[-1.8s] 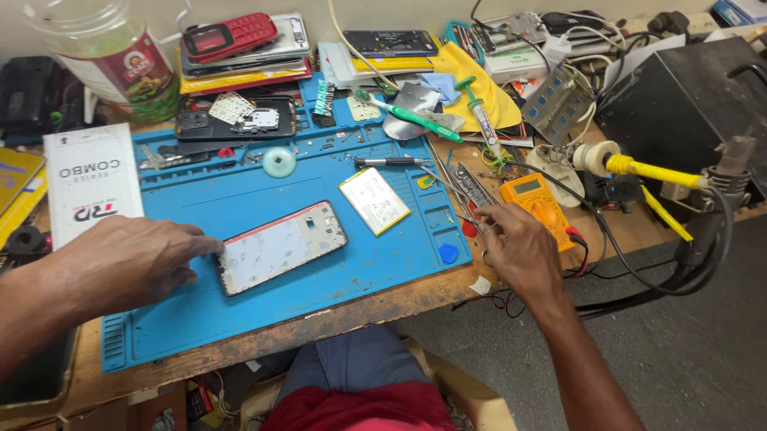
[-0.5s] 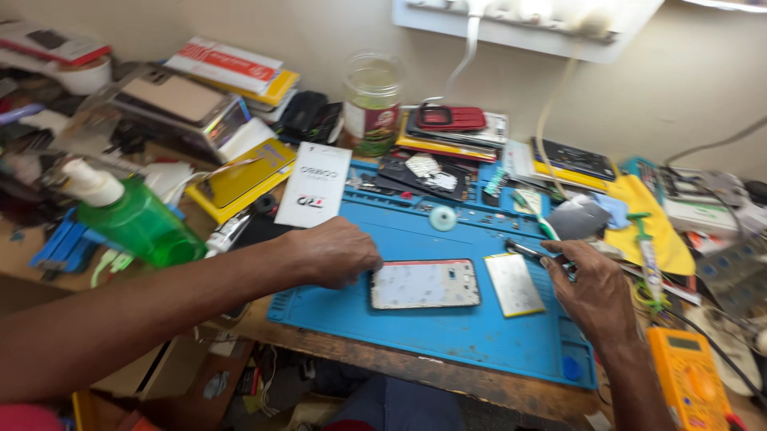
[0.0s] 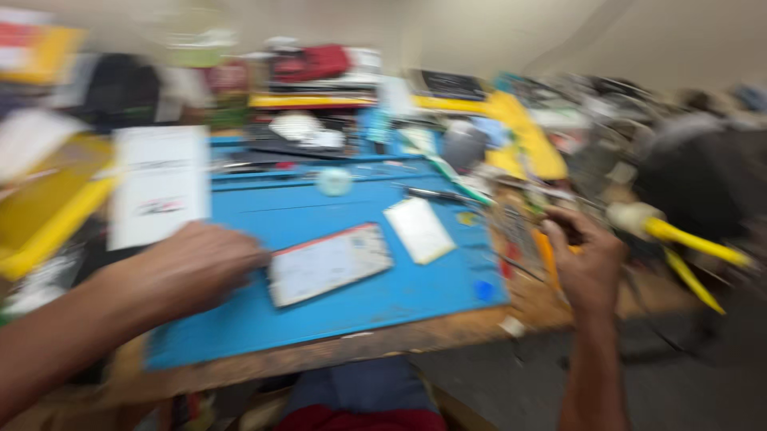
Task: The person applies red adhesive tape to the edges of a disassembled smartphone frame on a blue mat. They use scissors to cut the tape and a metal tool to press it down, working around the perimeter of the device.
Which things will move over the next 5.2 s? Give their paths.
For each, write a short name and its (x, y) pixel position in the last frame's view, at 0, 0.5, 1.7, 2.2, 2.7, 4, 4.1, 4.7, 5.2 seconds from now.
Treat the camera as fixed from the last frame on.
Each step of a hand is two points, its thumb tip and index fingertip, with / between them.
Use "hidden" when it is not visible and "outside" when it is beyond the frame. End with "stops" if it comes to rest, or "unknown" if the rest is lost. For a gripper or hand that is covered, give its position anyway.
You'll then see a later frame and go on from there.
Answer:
small steel scissors: (550, 278) (550, 278) (550, 278) (565, 318) (571, 326) (456, 344) (400, 394) (236, 359) (236, 358)
metal tweezers: (551, 221) (528, 247) (529, 275) (539, 264) stops
left hand: (245, 283)/(264, 266) (254, 285)/(277, 262) (239, 296)/(257, 273) (247, 289)/(267, 272) (244, 279)/(262, 268) (259, 267)/(276, 262) (259, 262)/(271, 261) (267, 256)/(284, 251) (271, 261)/(286, 252)
right hand: (548, 227)/(550, 213) (533, 250)/(529, 237) (539, 295)/(538, 279) (516, 341)/(545, 319) (517, 342)/(536, 307) (471, 309)/(473, 286) (419, 324)/(434, 288) (323, 316)/(352, 295) (316, 312)/(349, 296)

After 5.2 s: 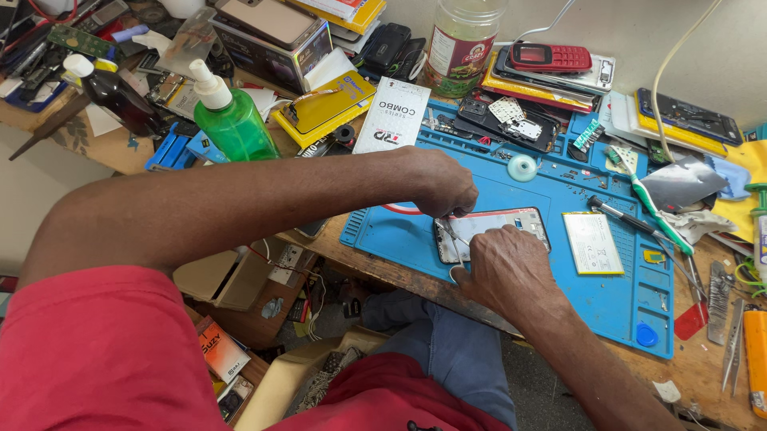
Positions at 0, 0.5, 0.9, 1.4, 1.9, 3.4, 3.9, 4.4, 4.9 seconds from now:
small steel scissors: (455, 248) (449, 237) (442, 232) (437, 235) (439, 236) (457, 248) (416, 253) (547, 230) (591, 269)
red adhesive tape roll: (404, 205) (412, 204) (415, 199) (414, 197) (414, 198) (368, 171) (324, 231) (313, 260) (413, 270)
left hand: (439, 217)/(451, 216) (442, 215)/(441, 215) (441, 216)/(443, 208) (439, 206)/(441, 205) (441, 206)/(444, 205) (409, 174)/(438, 171) (346, 224)/(373, 199) (326, 253)/(334, 211) (413, 265)/(408, 246)
right hand: (459, 275)/(494, 276) (456, 267)/(481, 264) (455, 262)/(476, 262) (451, 263)/(478, 257) (453, 263)/(479, 256) (458, 270)/(477, 235) (428, 277)/(440, 226) (536, 258)/(552, 227) (590, 272)/(594, 258)

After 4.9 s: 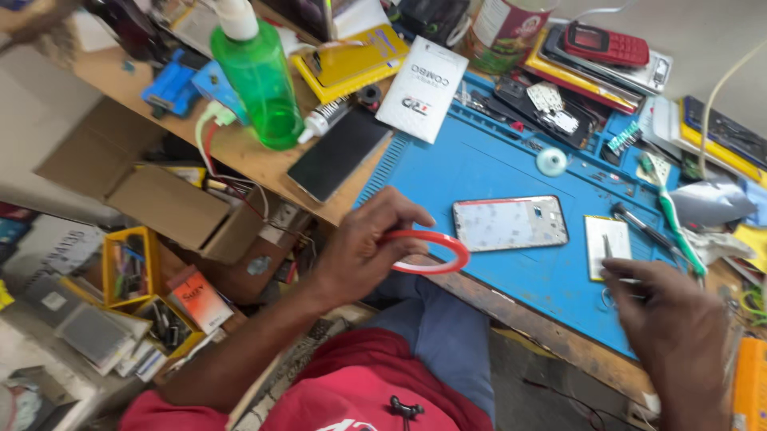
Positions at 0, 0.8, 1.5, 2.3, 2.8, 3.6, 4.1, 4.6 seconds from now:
disassembled smartphone frame: (509, 224) (509, 224) (509, 224) (489, 212) (482, 218) (484, 221) (489, 223) (493, 223)
small steel scissors: (609, 273) (583, 274) stops
red adhesive tape roll: (425, 251) (403, 238) (403, 237) hidden hidden (364, 260) (365, 259) hidden
left hand: (426, 246)/(424, 225) (400, 241)/(389, 229) (410, 257)/(401, 243) (424, 242)/(454, 223) (416, 245)/(433, 235) (414, 249)/(430, 243) (423, 248)/(437, 249) (418, 248)/(418, 245)
right hand: (596, 275)/(601, 261) (450, 252)/(447, 231) (441, 259)/(437, 238) (540, 227)/(544, 226) (548, 234)/(554, 230) (548, 234)/(549, 233) (548, 235)/(553, 229) (556, 238)/(561, 234)

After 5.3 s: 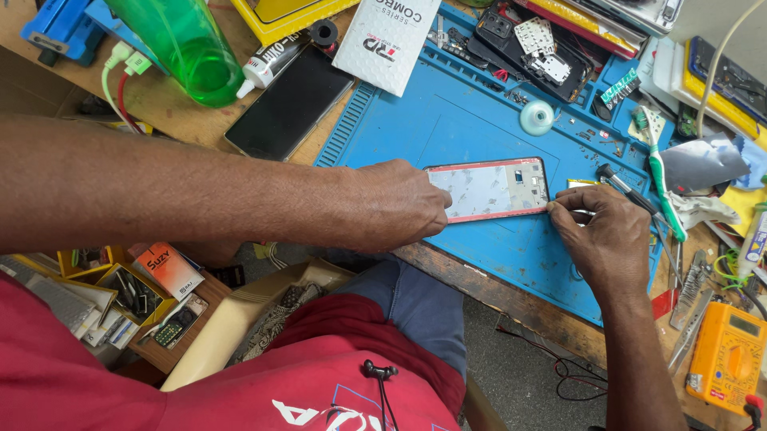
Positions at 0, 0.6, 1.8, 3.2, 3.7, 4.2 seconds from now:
disassembled smartphone frame: (487, 190) (483, 190) (479, 187) (475, 189) (471, 190) (469, 185)
right hand: (553, 209)/(559, 203) (549, 208)/(556, 203) (545, 205)/(547, 203) (541, 204)/(548, 202) (540, 204)/(549, 202) (568, 194)/(564, 180)

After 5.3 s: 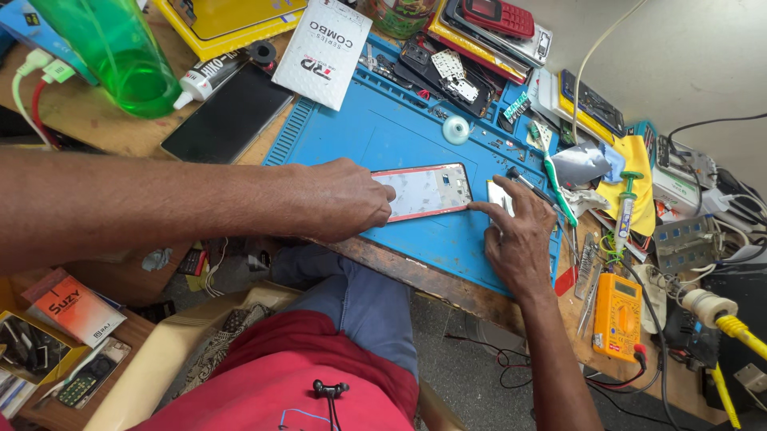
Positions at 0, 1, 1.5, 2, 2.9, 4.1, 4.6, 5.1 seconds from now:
disassembled smartphone frame: (418, 193) (439, 201) (439, 203) (439, 209) (450, 199) stops
small steel scissors: hidden (527, 277) (525, 278) (508, 272) (422, 269) (389, 248) stops
red adhesive tape roll: hidden (290, 229) (293, 225) (297, 220) (327, 198) (351, 180) stops
left hand: (354, 220)/(359, 218) (347, 217)/(360, 217) (358, 216)/(366, 221) (350, 214)/(366, 218) (380, 209)/(374, 211) (382, 211)/(393, 205) (380, 210)/(388, 199) (379, 208)/(387, 199)
right hand: (498, 232)/(475, 210) (531, 299)/(529, 265) (522, 289)/(524, 261) (507, 292)/(512, 255) (417, 302)/(424, 257) (393, 283)/(403, 260) (390, 277)/(404, 259) (392, 278)/(410, 270)

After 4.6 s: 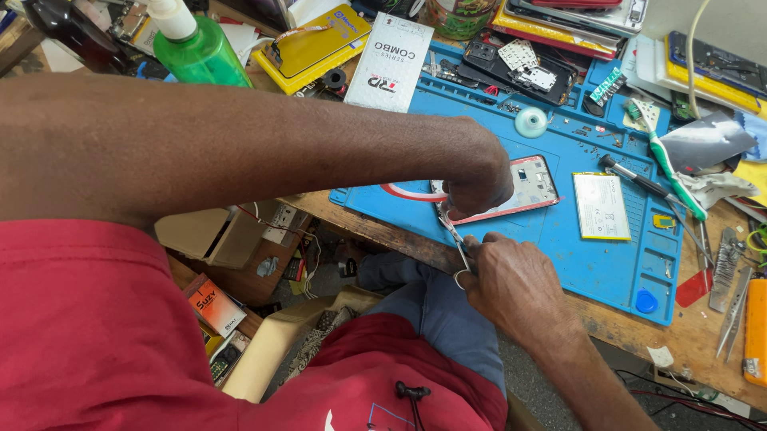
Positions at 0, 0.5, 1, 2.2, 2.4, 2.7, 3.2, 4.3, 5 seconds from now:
disassembled smartphone frame: (513, 189) (512, 187) (494, 189) (494, 189) (494, 189) (494, 189) (494, 189) (494, 189) (483, 189)
small steel scissors: (458, 244) (459, 241) (548, 259) (590, 268) (590, 268) (590, 268) (590, 268) (590, 268) (581, 259)
red adhesive tape roll: (416, 186) (416, 183) (366, 175) (380, 245) (387, 254) (389, 252) (399, 259) (373, 116) (373, 116)
left hand: (446, 210)/(453, 199) (444, 208)/(453, 199) (411, 193)/(420, 193) (387, 222)/(394, 196) (397, 228)/(403, 204) (395, 233)/(403, 208) (407, 265)/(407, 233) (453, 218)/(456, 151) (457, 233)/(477, 182)
right hand: (463, 277)/(476, 257) (466, 277)/(484, 269) (536, 299)/(564, 250) (445, 235)/(442, 214) (426, 254)/(426, 232) (441, 252)/(438, 235) (448, 252)/(445, 260) (565, 220)/(581, 154) (572, 244)/(585, 214)

